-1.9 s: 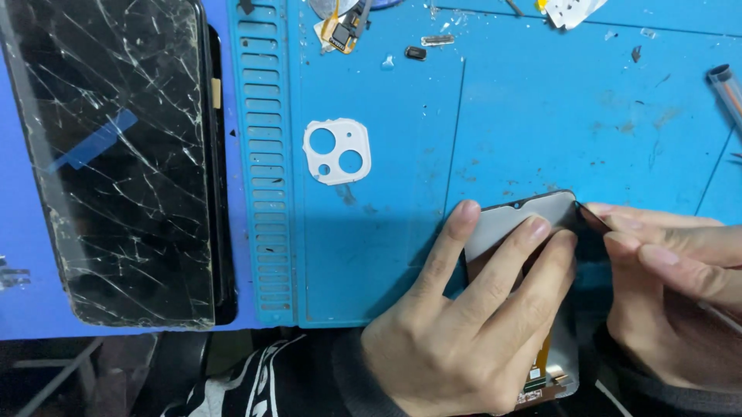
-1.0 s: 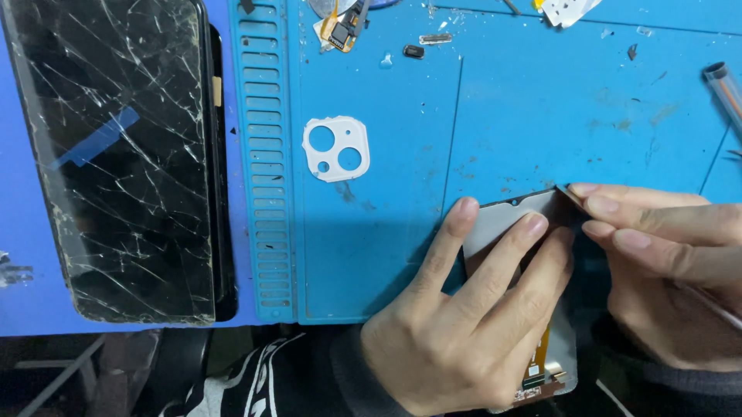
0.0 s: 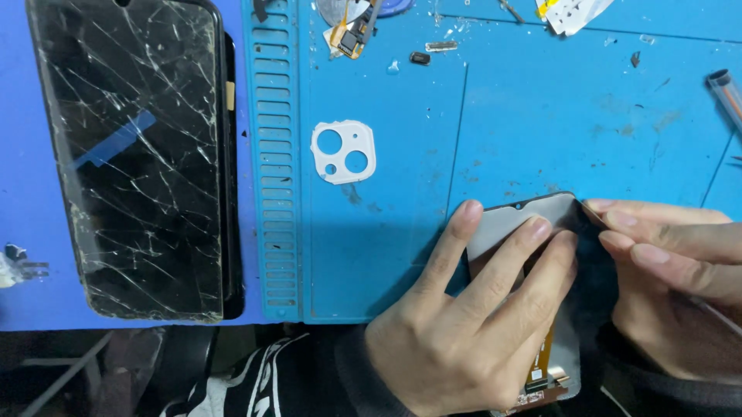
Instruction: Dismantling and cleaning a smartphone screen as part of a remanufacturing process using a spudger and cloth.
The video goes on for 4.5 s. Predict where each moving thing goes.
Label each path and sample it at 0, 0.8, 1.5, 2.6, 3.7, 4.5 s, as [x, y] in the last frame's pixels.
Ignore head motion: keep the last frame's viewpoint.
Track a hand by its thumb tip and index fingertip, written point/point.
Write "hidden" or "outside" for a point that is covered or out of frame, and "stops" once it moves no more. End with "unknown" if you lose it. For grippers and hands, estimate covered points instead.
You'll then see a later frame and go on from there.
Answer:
grey-backed phone display panel with orange flex cable: [524, 302] [525, 304] [528, 304] [528, 312] [524, 315] [524, 320]
thin metal blade spudger: [664, 273] [657, 268] [680, 282] [664, 261] [676, 279] [681, 263]
left hand: [535, 315]/[543, 267] [536, 317]/[551, 263] [541, 314]/[555, 265] [538, 322]/[555, 272] [547, 324]/[567, 280] [554, 317]/[562, 287]
right hand: [628, 230]/[626, 241] [609, 226]/[620, 252] [641, 237]/[638, 234] [630, 243]/[626, 230] [625, 238]/[630, 237] [624, 230]/[622, 229]

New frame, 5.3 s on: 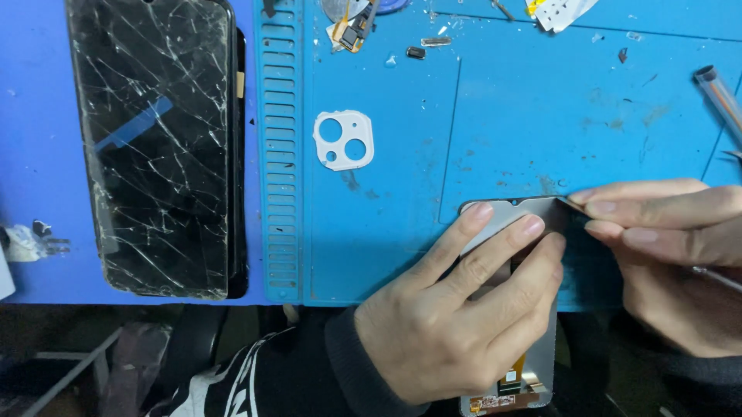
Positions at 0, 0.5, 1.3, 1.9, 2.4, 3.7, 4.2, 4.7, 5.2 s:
grey-backed phone display panel with orange flex cable: [510, 306] [510, 307] [480, 295] [478, 298] stops
thin metal blade spudger: [661, 251] [659, 254] [659, 271] [663, 261] [673, 254] [671, 248] [664, 245] [666, 249] [672, 242]
left hand: [535, 306]/[547, 271] [536, 307]/[549, 278] [487, 319]/[543, 291] [496, 336]/[535, 290] [496, 334]/[535, 288] [495, 337]/[533, 289] [495, 329]/[532, 287] stops
right hand: [604, 224]/[625, 227] [606, 235]/[635, 233] [619, 240]/[638, 255] [602, 224]/[641, 239] [618, 223]/[622, 236] [613, 221]/[608, 229] [602, 213]/[606, 233] [602, 223]/[603, 234] [603, 218]/[597, 227]

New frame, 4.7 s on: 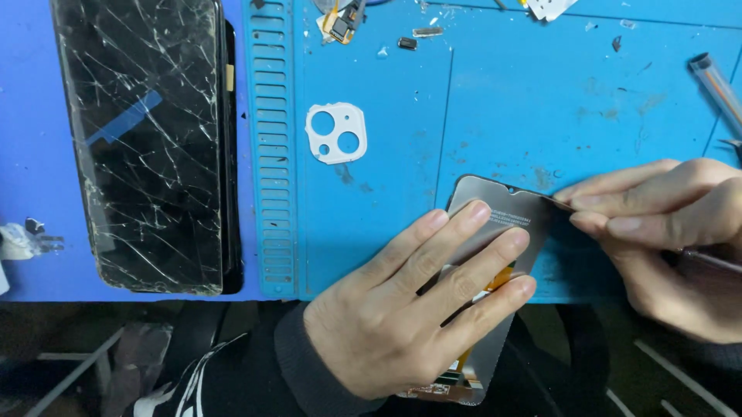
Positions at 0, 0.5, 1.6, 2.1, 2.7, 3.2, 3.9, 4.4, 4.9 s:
thin metal blade spudger: [655, 239] [661, 231] [658, 235] [651, 236] [668, 257] [676, 236] [670, 233] [674, 235] [660, 232]
right hand: [594, 214]/[594, 225] [594, 209]/[588, 217] [596, 210]/[591, 222] [587, 214]/[592, 223] [622, 239]/[619, 228] [619, 214]/[619, 230] [612, 214]/[617, 230] [615, 221]/[631, 233] [604, 219]/[621, 224]

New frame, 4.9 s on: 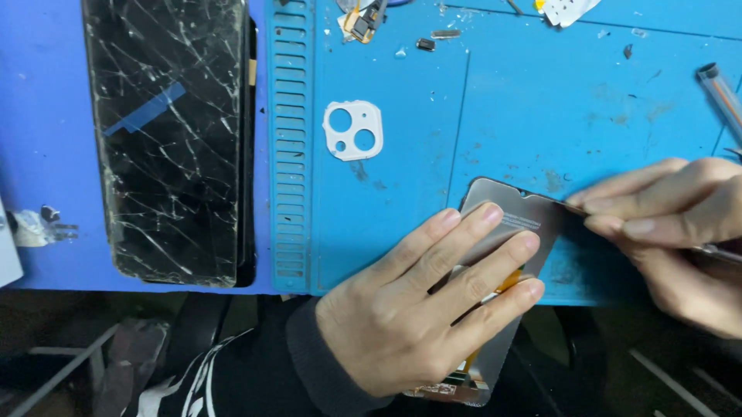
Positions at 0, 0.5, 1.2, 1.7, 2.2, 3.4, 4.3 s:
grey-backed phone display panel with orange flex cable: [478, 292] [480, 290] [478, 291] [464, 284] [477, 290] stops
thin metal blade spudger: [668, 236] [675, 239] [683, 234] [684, 231] [683, 228] [682, 232] [673, 230]
right hand: [611, 223]/[628, 228] [623, 217]/[633, 237] [617, 213]/[625, 224] [623, 214]/[634, 225] [620, 210]/[618, 228] [624, 217]/[656, 219] [601, 208]/[638, 212]

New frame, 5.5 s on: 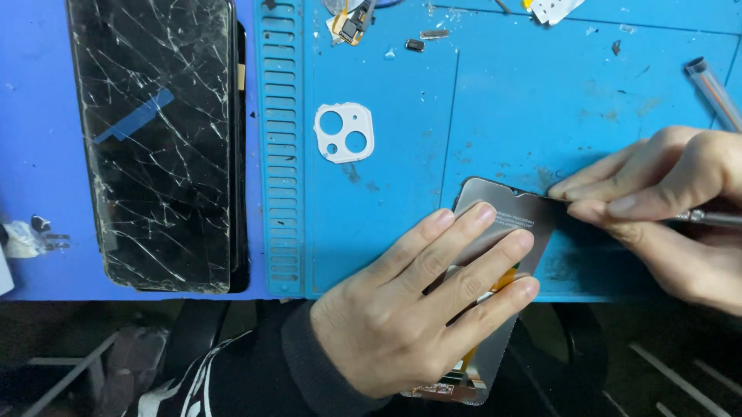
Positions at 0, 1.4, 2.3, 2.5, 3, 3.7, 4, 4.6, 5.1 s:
grey-backed phone display panel with orange flex cable: [474, 291] [478, 292] [478, 290] [484, 290] [513, 296] [546, 285] [534, 295] [521, 293] [519, 293]
thin metal blade spudger: [659, 213] [665, 220] [725, 197] [711, 233] [719, 215] [734, 212] [705, 223] [700, 209] [680, 212]
left hand: [491, 320]/[528, 281] [495, 317]/[531, 279] [488, 313]/[536, 277] [495, 315]/[542, 281] [520, 332]/[580, 286] [541, 304]/[573, 292] [550, 311]/[564, 302] [533, 317]/[576, 274] [534, 313]/[574, 272]
right hand: [587, 201]/[624, 201] [597, 208]/[610, 223] [701, 204]/[693, 209] [654, 207]/[690, 207] [674, 199]/[700, 195] [677, 199]/[702, 197] [668, 211]/[681, 211] [640, 196]/[650, 213] [635, 193]/[630, 211]

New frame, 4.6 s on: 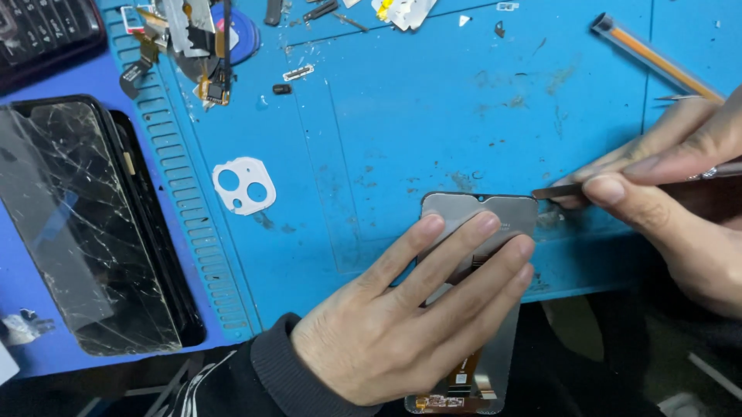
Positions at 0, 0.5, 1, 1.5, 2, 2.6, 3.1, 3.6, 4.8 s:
thin metal blade spudger: [655, 178] [646, 180] [646, 183] [638, 185] [644, 193] [640, 195] stops
left hand: [486, 327]/[521, 276] [483, 324]/[516, 275] [482, 321]/[514, 274] [486, 318]/[516, 273] [483, 319]/[508, 277] [485, 319]/[514, 280] [484, 323]/[505, 284] [486, 321]/[512, 280] [493, 320]/[518, 279]
right hand: [590, 174]/[601, 192] [594, 167]/[593, 188] [611, 174]/[617, 182] [590, 168]/[598, 192] [591, 179]/[603, 198] [584, 182]/[583, 203] [591, 182]/[593, 207] [581, 181]/[594, 213] [578, 191]/[590, 205]

